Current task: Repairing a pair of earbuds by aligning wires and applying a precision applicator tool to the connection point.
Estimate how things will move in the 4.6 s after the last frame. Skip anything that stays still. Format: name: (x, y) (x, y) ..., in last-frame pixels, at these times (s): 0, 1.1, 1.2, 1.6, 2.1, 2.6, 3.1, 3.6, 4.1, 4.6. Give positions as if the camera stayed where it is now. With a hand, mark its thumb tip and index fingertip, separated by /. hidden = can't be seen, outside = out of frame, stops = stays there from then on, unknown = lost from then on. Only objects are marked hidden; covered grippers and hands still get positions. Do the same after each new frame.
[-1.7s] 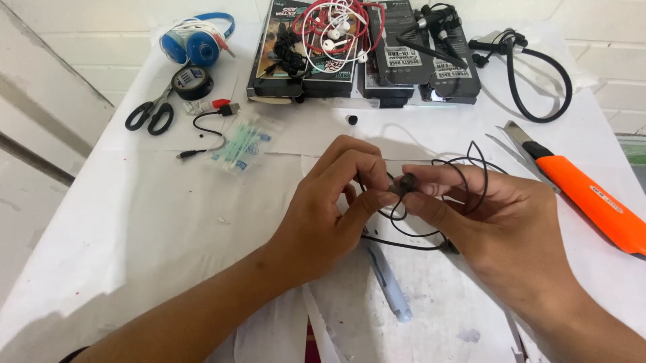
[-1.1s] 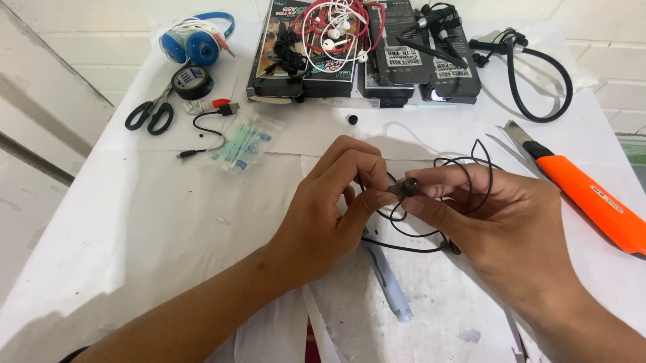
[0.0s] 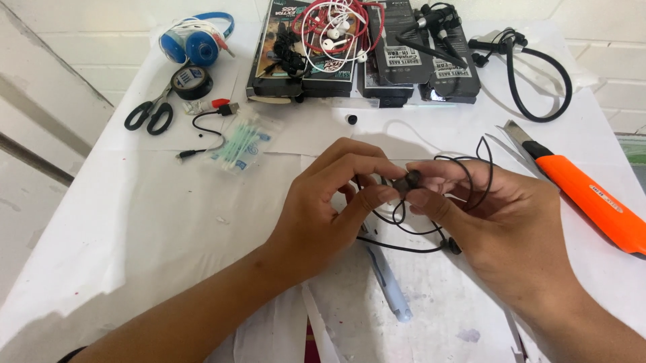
black wired earbuds: (407, 184) (405, 188) (404, 188) (402, 190) (402, 192) (407, 180) (430, 159) (470, 137) (478, 138) (442, 166)
left hand: (389, 187)/(400, 174) (388, 191)/(395, 180) (388, 190)/(395, 182) (387, 190)/(392, 182) (386, 190)/(393, 181) (395, 192)/(395, 167) (398, 188)/(393, 164) (458, 259)/(440, 267) (467, 248)/(441, 263) (444, 224)/(433, 208)
right hand: (411, 198)/(410, 169) (409, 197)/(409, 176) (409, 199)/(409, 180) (407, 201)/(406, 177) (407, 203)/(405, 180) (414, 192)/(413, 171) (437, 170)/(427, 157) (478, 145)/(471, 142) (491, 145)/(464, 146) (454, 166)/(442, 160)

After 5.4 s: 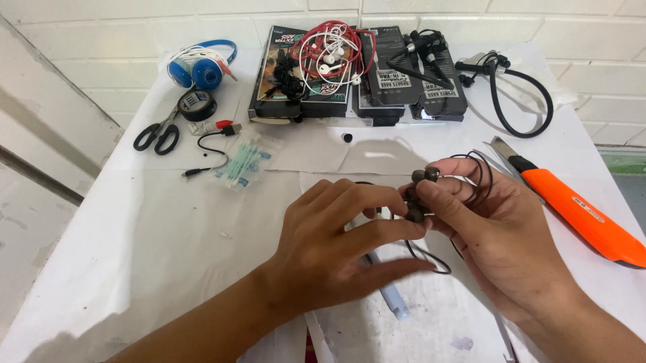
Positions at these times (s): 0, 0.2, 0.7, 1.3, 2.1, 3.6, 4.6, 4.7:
black wired earbuds: (421, 188) (420, 186) (417, 182) (415, 193) (425, 176) (392, 195) (391, 202) (391, 202)
left hand: (434, 266)/(419, 229) (417, 228)/(408, 213) (412, 221)/(400, 213) (406, 220)/(398, 226) (398, 207)/(394, 192) (389, 201)/(385, 179) (395, 215)/(386, 182) (395, 212)/(385, 181)
right hand: (429, 187)/(425, 175) (430, 188)/(425, 178) (419, 191)/(420, 180) (430, 183)/(430, 175) (430, 182)/(437, 169) (404, 208)/(407, 185) (405, 206)/(401, 216) (407, 202)/(400, 218)

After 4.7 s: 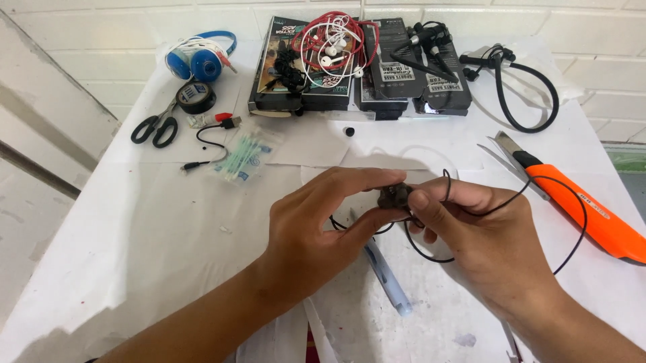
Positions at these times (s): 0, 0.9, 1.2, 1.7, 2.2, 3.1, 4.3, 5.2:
black wired earbuds: (396, 197) (411, 198) (411, 203) (405, 198) (396, 189) (394, 192) (400, 180) (398, 189)
left hand: (400, 207)/(391, 175) (406, 210)/(405, 189) (411, 215)/(408, 196) (403, 208)/(399, 189) (399, 201)/(389, 173) (394, 205)/(388, 178) (385, 192)/(380, 164) (394, 206)/(390, 175)
right hand: (412, 197)/(404, 213) (425, 180)/(407, 211) (419, 184)/(410, 218) (420, 183)/(408, 217) (410, 196)/(402, 187) (407, 203)/(402, 189) (418, 192)/(416, 176) (412, 202)/(412, 189)

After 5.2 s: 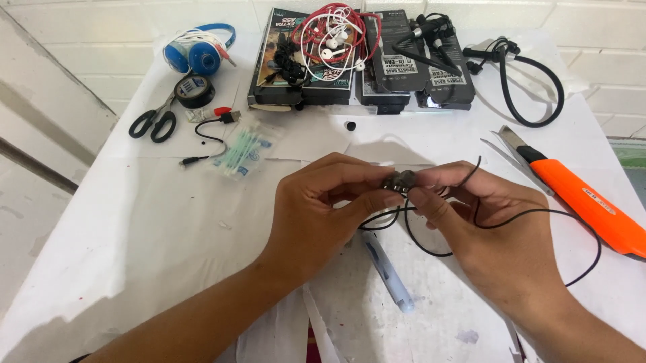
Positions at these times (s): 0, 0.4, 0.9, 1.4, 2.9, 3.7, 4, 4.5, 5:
black wired earbuds: (400, 184) (398, 186) (399, 193) (403, 202) (402, 184) (403, 188) (400, 184) stops
left hand: (396, 201)/(392, 170) (397, 200)/(385, 177) (401, 207)/(388, 180) (402, 210)/(393, 183) (388, 191)/(393, 163) (391, 195)/(405, 165) (388, 191)/(398, 161) (391, 195)/(391, 171) (389, 195)/(389, 171)
right hand: (414, 197)/(414, 183) (411, 198)/(410, 186) (407, 199)/(405, 192) (408, 202)/(408, 197) (410, 201)/(414, 181) (405, 213)/(408, 194) (407, 208)/(405, 183) (405, 211)/(403, 189) (407, 210)/(397, 185)

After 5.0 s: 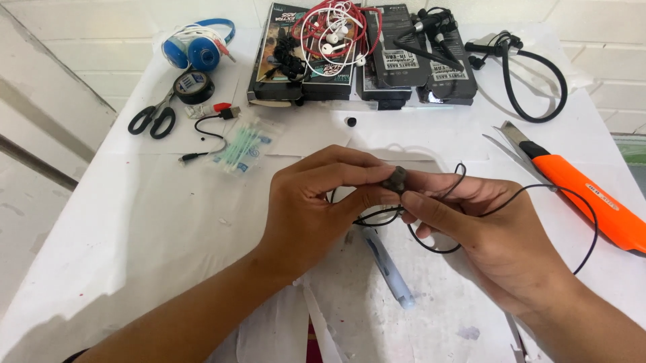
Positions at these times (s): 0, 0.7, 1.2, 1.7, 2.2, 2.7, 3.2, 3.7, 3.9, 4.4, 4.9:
black wired earbuds: (397, 180) (400, 185) (400, 185) (401, 189) (401, 186) (395, 177) (386, 165) (378, 168) (378, 169) (386, 182) (391, 189)
left hand: (390, 191)/(390, 166) (393, 196)/(391, 178) (401, 206)/(400, 161) (402, 209)/(403, 171) (395, 191)/(394, 168) (380, 170)/(377, 145) (331, 123)/(325, 101) (247, 69)/(236, 45) (221, 58)/(211, 39) (337, 135)/(334, 115) (383, 184)/(387, 163)
right hand: (408, 205)/(398, 180) (406, 204)/(406, 180) (410, 202)/(419, 198) (404, 207)/(428, 202) (398, 212)/(426, 194) (419, 198)/(445, 168) (445, 176)/(494, 120) (418, 215)/(391, 167) (482, 203)/(419, 166) (535, 109)/(494, 80) (408, 204)/(397, 150)

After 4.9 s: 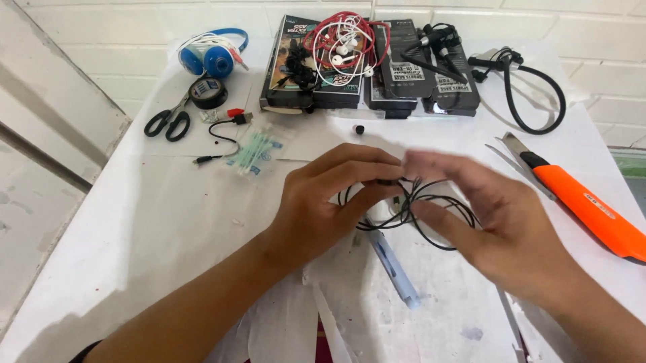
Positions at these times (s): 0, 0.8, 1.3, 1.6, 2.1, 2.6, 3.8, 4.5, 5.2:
black wired earbuds: (402, 194) (408, 198) (407, 197) (408, 200) (413, 202) (414, 203) (409, 206) (412, 206) (409, 197)
left hand: (394, 188)/(398, 169) (410, 217)/(408, 172) (414, 214)/(410, 177) (416, 217)/(412, 182) (418, 225)/(411, 177) (417, 224)/(411, 181) (422, 230)/(412, 184) (417, 220)/(416, 196) (415, 211)/(407, 190)
right hand: (416, 209)/(407, 157) (419, 201)/(408, 205) (419, 201)/(405, 202) (420, 207)/(414, 195) (420, 206)/(408, 200) (414, 208)/(405, 199) (425, 209)/(423, 202) (421, 205)/(423, 208) (417, 205)/(419, 190)

